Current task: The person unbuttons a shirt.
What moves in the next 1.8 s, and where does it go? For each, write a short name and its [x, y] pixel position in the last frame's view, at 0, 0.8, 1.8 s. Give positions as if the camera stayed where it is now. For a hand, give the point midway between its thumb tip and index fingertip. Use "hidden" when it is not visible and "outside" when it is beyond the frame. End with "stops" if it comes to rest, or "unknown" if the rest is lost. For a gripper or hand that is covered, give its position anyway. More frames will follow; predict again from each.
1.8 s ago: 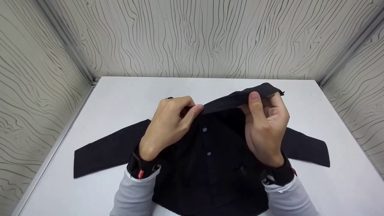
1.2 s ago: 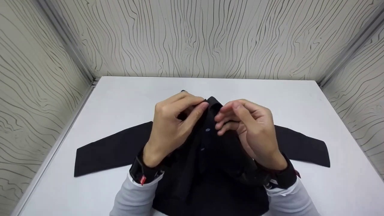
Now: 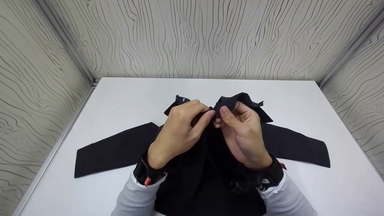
left hand: [217, 119] [221, 122] [223, 129]

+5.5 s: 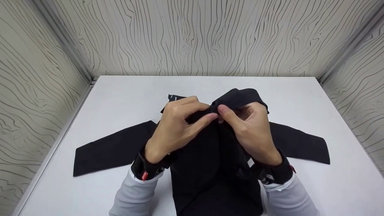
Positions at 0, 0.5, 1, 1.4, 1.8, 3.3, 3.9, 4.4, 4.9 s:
left hand: [218, 120] [216, 127] [219, 124] [221, 127] [223, 124] [202, 119] [205, 122] [211, 118] [212, 118]
right hand: [223, 113] [216, 121] [220, 116] [222, 116] [224, 113] [247, 98] [252, 96] [234, 108] [222, 116]

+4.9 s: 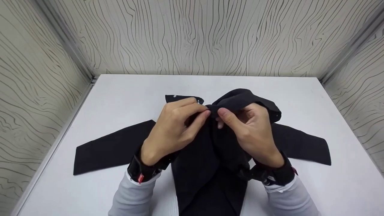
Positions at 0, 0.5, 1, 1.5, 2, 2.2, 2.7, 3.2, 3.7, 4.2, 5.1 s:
left hand: [213, 118] [212, 115] [216, 120] [213, 125] [216, 127] [216, 127] [214, 129] [202, 117] [178, 109] [169, 146] [175, 107]
right hand: [223, 116] [222, 111] [221, 113] [218, 122] [219, 121] [219, 120] [216, 119] [241, 101] [278, 102] [270, 165] [263, 125]

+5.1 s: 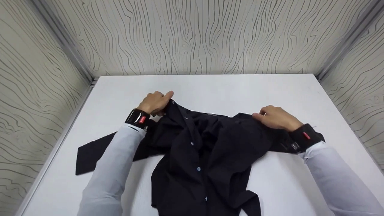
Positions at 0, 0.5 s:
left hand: [174, 106] [173, 115]

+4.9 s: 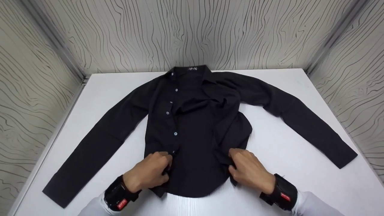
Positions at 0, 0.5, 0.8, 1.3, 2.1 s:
black button-up shirt: [196, 129] [199, 137] [200, 138] [199, 139] hidden
left hand: [171, 176] [146, 180] [157, 174] [180, 179] unknown
right hand: [236, 170] [276, 199] [281, 204] [200, 120] unknown

